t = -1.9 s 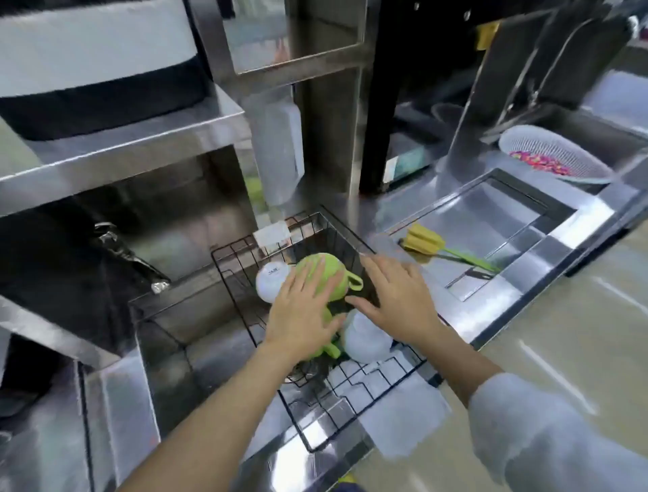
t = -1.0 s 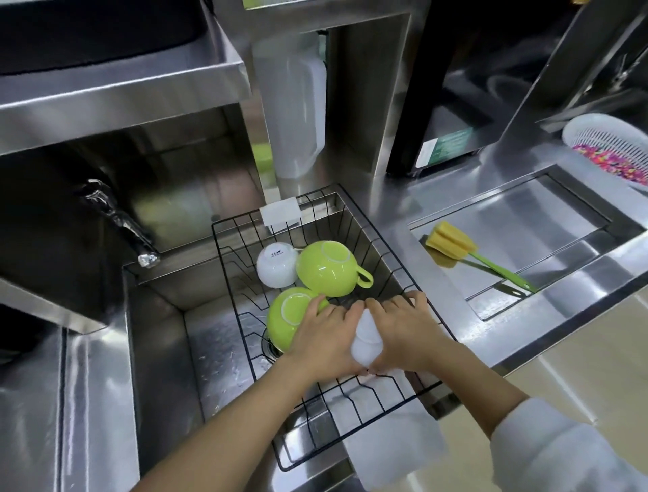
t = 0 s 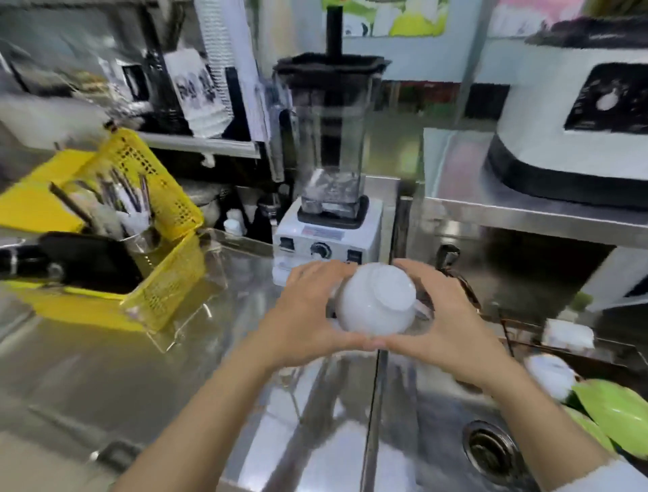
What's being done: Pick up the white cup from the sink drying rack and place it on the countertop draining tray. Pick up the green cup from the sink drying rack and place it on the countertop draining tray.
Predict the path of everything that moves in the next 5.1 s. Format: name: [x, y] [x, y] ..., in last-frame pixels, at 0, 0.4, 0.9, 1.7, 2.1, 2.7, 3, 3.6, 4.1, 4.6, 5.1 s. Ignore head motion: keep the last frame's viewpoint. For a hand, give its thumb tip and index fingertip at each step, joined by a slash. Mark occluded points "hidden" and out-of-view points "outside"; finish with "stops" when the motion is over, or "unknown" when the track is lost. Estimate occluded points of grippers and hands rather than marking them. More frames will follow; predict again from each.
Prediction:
plain white cup: [377, 299] [241, 259] [219, 245] [223, 255] stops
green cup: [618, 413] [618, 413] [618, 413] [618, 413] [618, 413] [618, 413] [615, 416] [630, 411] outside outside outside
left hand: [382, 345]/[368, 269] [240, 288]/[234, 238] [213, 244]/[212, 242] [353, 271]/[334, 227] [535, 334]/[514, 283] [602, 396]/[586, 351] [615, 432]/[602, 371] outside/[618, 364] outside/[644, 347] outside outside/[639, 338]
right hand: [370, 344]/[386, 262] [225, 285]/[250, 238] [197, 264]/[234, 235] [340, 277]/[363, 222] [503, 329]/[520, 279] [576, 392]/[590, 361] [577, 397]/[585, 368] [597, 394]/[600, 367] [610, 380]/[620, 357] [638, 382]/[646, 322] outside

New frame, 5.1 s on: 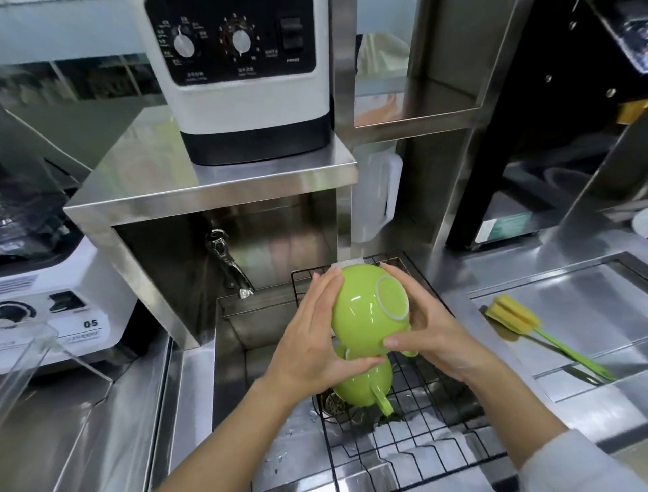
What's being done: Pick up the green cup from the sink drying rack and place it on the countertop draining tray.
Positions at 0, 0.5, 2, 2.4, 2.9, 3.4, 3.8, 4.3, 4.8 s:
green cup: [370, 309] [303, 318] outside outside outside stops
green cup: [363, 379] [363, 379] [363, 379] [363, 379] [363, 379] [363, 379] [363, 379] [363, 363] [367, 328]
left hand: [383, 354]/[337, 273] [326, 364]/[270, 284] outside outside outside [134, 384]/[134, 311] [342, 373]/[326, 312] [360, 394]/[363, 327] [370, 366]/[347, 289]
right hand: [379, 351]/[372, 272] [301, 350]/[313, 268] outside outside outside [130, 376]/[174, 290] [329, 368]/[351, 299] [355, 398]/[360, 330] [361, 361]/[361, 290]

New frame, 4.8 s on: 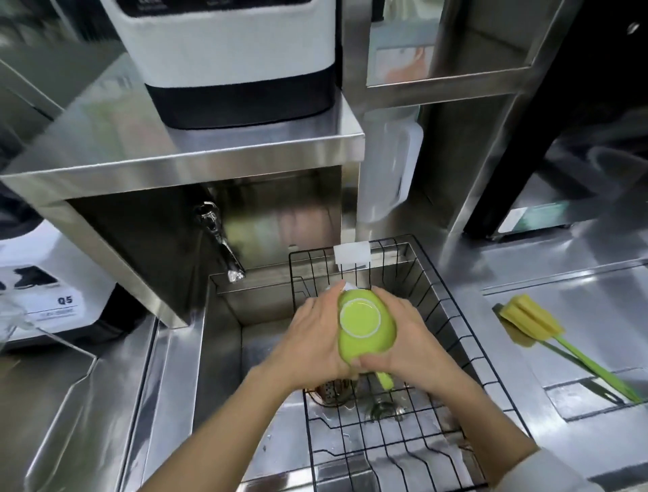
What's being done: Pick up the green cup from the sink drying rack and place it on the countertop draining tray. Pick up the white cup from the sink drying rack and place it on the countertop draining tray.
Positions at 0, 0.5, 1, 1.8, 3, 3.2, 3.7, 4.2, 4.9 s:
green cup: [364, 329] [158, 311] outside outside outside outside outside stops
small white cup with logo: [348, 288] [348, 288] [348, 288] [348, 288] [348, 288] [348, 288] [348, 288] [348, 288] [348, 312]
left hand: [365, 369]/[347, 281] [145, 392]/[85, 252] outside outside outside outside outside [339, 328]/[335, 275] [349, 329]/[335, 285]
right hand: [355, 365]/[362, 285] [87, 403]/[103, 264] outside outside outside outside [17, 340]/[68, 262] [344, 310]/[367, 274] [349, 335]/[354, 288]

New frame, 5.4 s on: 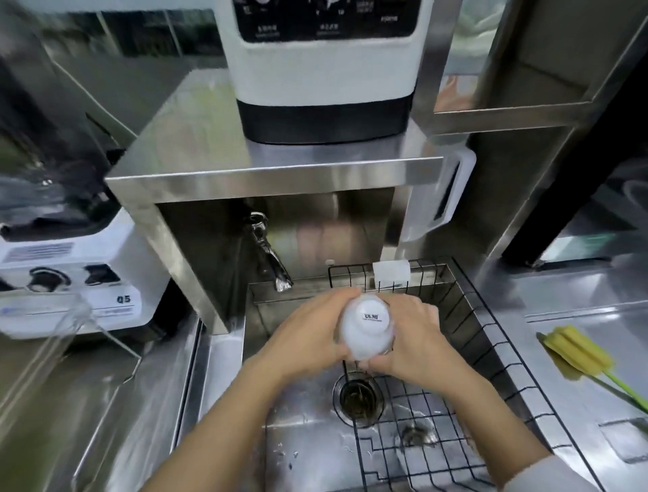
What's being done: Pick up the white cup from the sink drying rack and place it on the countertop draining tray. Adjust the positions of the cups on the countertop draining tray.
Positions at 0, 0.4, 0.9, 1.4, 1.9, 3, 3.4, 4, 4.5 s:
small white cup with logo: [367, 326] [170, 337] outside outside outside outside outside outside outside
left hand: [355, 354]/[367, 294] [174, 373]/[176, 270] outside outside outside outside outside outside outside
right hand: [359, 364]/[364, 305] [132, 414]/[147, 299] outside outside outside [12, 339]/[26, 329] [23, 331]/[25, 337] outside outside

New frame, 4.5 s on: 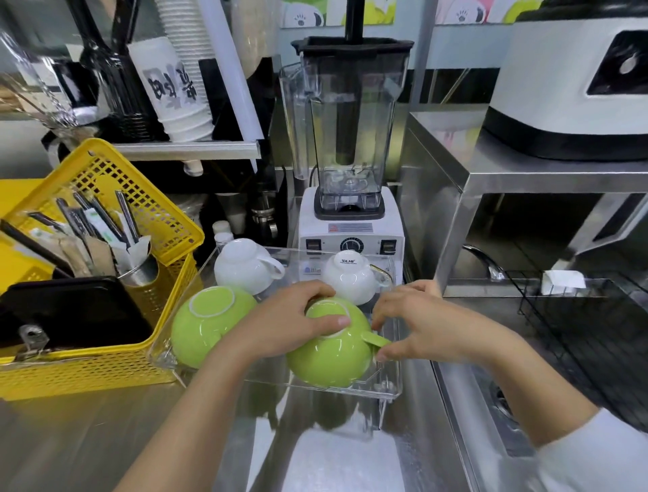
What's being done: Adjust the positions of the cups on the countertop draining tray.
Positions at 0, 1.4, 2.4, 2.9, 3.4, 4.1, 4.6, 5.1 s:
plain white cup: [245, 267] [245, 267] [245, 267] [246, 265] [249, 266] [271, 268] stops
green cup: [213, 325] [219, 324] [225, 324] [230, 332] stops
left hand: [350, 319]/[341, 293] [213, 291]/[211, 282] [213, 342]/[196, 281] [252, 258]/[232, 234] [257, 267]/[231, 231] [279, 282]/[256, 237] [289, 283]/[264, 240] [283, 283]/[257, 234]
right hand: [368, 353]/[367, 326] [223, 350]/[240, 321] [256, 332]/[267, 320] [279, 268]/[286, 257] [275, 268]/[286, 271] [301, 263]/[305, 265] [305, 263]/[313, 265] [295, 271]/[303, 266]

